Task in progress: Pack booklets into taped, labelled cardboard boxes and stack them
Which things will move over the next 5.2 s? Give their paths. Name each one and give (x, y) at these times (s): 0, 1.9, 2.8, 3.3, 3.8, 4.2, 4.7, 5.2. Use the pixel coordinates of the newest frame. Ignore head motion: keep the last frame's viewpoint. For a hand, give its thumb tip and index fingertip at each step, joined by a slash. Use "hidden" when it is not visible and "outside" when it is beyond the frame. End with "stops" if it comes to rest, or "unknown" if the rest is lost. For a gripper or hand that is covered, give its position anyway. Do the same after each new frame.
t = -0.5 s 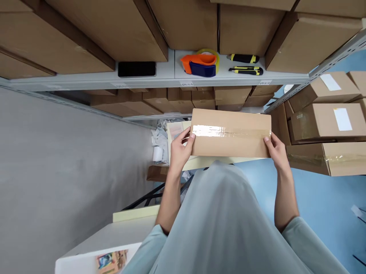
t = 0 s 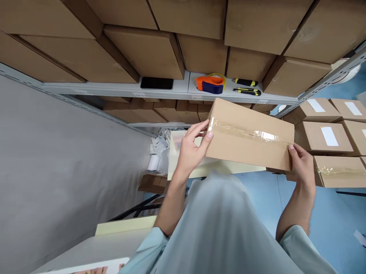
cardboard box: (250, 135) (217, 146) (221, 141) stops
thin pink and white booklet: (178, 142) (178, 142) (178, 142) (178, 142) (177, 140) (182, 140) (170, 140) (182, 133)
left hand: (214, 133)/(213, 119) (191, 137)/(195, 142) (189, 150)/(192, 152) (175, 153)/(178, 151) (174, 148)/(173, 146) (178, 147)/(177, 145) (168, 146)/(169, 144) (165, 137)/(167, 134)
right hand: (290, 144)/(286, 141) (245, 139)/(243, 143) (253, 149)/(250, 151) (212, 139)/(214, 134) (167, 144)/(173, 139) (181, 144)/(183, 143) (167, 144)/(168, 144) (183, 140)/(183, 138)

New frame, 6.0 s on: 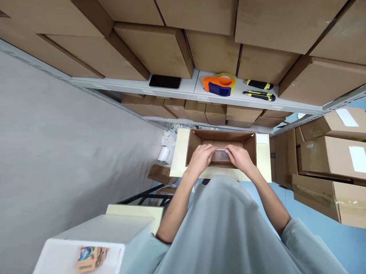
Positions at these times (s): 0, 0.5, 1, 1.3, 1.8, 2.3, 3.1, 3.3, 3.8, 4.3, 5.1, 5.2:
cardboard box: (221, 146) (221, 146) (219, 149) (219, 150) (221, 150) (222, 150) (223, 150) (223, 151) (222, 151) (222, 152) (226, 152) (226, 151)
left hand: (215, 151)/(221, 150) (187, 152)/(184, 143) (193, 159)/(191, 145) (193, 162)/(188, 147) (197, 165)/(194, 148) (208, 151)/(199, 145) (201, 149)/(200, 146) (202, 150)/(200, 146) (202, 150)/(199, 145) (202, 151)/(199, 146) (207, 148)/(205, 143) (206, 148)/(205, 143)
right hand: (227, 151)/(222, 150) (263, 155)/(264, 152) (239, 159)/(238, 155) (237, 162)/(239, 150) (230, 138)/(232, 122) (231, 138)/(229, 131) (245, 149)/(247, 146) (244, 149)/(246, 148) (244, 149)/(247, 150) (246, 150)/(247, 150) (250, 155)/(251, 156) (251, 155)/(250, 156)

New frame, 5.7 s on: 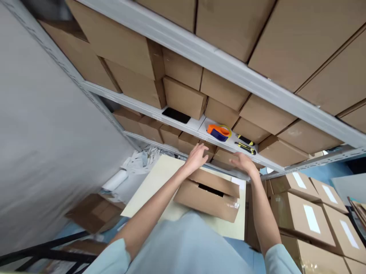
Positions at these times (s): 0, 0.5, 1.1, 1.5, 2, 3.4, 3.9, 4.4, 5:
orange and blue tape dispenser: (219, 132) (217, 132) (209, 163) (206, 178) (190, 193) (203, 209) (214, 188) (210, 187) (203, 186)
left hand: (205, 157)/(208, 151) (202, 153)/(209, 147) (197, 179)/(200, 174) (191, 192)/(196, 189) (169, 189)/(178, 180) (163, 186)/(164, 189) (176, 178)/(178, 184) (180, 177)/(178, 182) (184, 181)/(182, 185)
right hand: (231, 160)/(232, 156) (217, 139)/(220, 132) (205, 172)/(207, 166) (194, 187)/(196, 183) (185, 207)/(191, 200) (199, 223)/(208, 225) (213, 195)/(221, 201) (209, 192)/(217, 201) (201, 190)/(210, 199)

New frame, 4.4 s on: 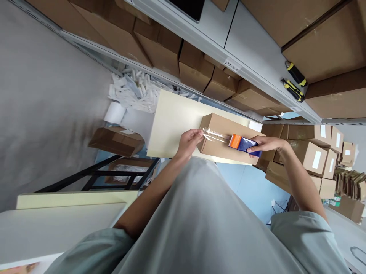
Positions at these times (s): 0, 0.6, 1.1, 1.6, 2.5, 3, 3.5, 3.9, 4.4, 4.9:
cardboard box: (228, 139) (229, 139) (231, 138) (226, 137) (220, 136) (221, 135) (224, 137) (231, 139) (237, 145) (237, 145)
orange and blue tape dispenser: (245, 145) (239, 144) (241, 147) (274, 157) (277, 156) (278, 155) (266, 149) (278, 141) (276, 65) (265, 61)
left hand: (207, 132)/(202, 134) (206, 131)/(202, 133) (215, 134)/(210, 132) (211, 133)/(207, 129) (207, 131)/(205, 127) (207, 131)/(208, 129) (209, 132)/(206, 129) (213, 128)/(210, 122) (276, 104)/(290, 85) (237, 125)/(239, 112)
right hand: (248, 153)/(251, 157) (240, 152)/(245, 156) (243, 157)/(245, 158) (277, 167)/(279, 166) unknown

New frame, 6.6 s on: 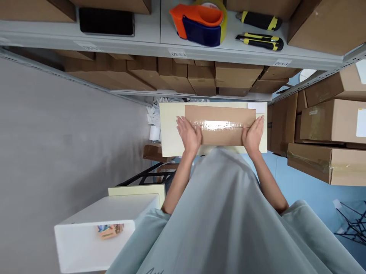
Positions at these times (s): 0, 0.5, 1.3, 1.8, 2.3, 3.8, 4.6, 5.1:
cardboard box: (220, 126) (220, 125) (212, 122) (212, 128) (209, 128) stops
white label sheet: (257, 108) (257, 108) (257, 108) (257, 108) (257, 108) (257, 108) (265, 107) (263, 112)
left hand: (201, 123)/(187, 115) (197, 125)/(189, 119) (185, 145)/(183, 146) (182, 137)/(178, 133) (192, 133)/(177, 125) (265, 119)/(260, 108) (256, 120)/(259, 108) (255, 119)/(259, 108)
right hand: (243, 125)/(257, 115) (249, 126)/(258, 121) (237, 143)/(243, 139) (241, 139)/(246, 131) (248, 133)/(250, 126) (249, 113)/(245, 113) (276, 102)/(272, 104) (271, 113)/(269, 115)

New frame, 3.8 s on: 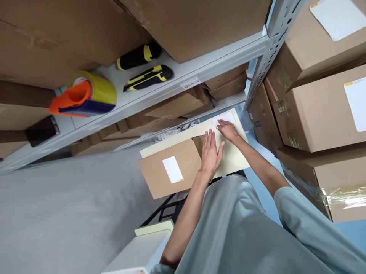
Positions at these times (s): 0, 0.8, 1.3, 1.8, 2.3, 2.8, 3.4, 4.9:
white label sheet: (225, 119) (236, 113) (239, 117) (255, 149) (172, 170) (151, 218) (108, 235) (127, 223)
left hand: (223, 144)/(216, 130) (232, 132)/(231, 117) (230, 131)/(231, 116) (240, 131)/(235, 116) (159, 193)/(175, 182) (127, 222)/(139, 226) (56, 246)/(95, 243) (123, 242)/(129, 241)
right hand: (220, 129)/(217, 128) (242, 106)/(241, 108) (247, 117)/(246, 119) (263, 149)/(262, 153) (171, 203)/(160, 198) (140, 226)/(154, 222) (91, 258)/(117, 244) (111, 255)/(123, 241)

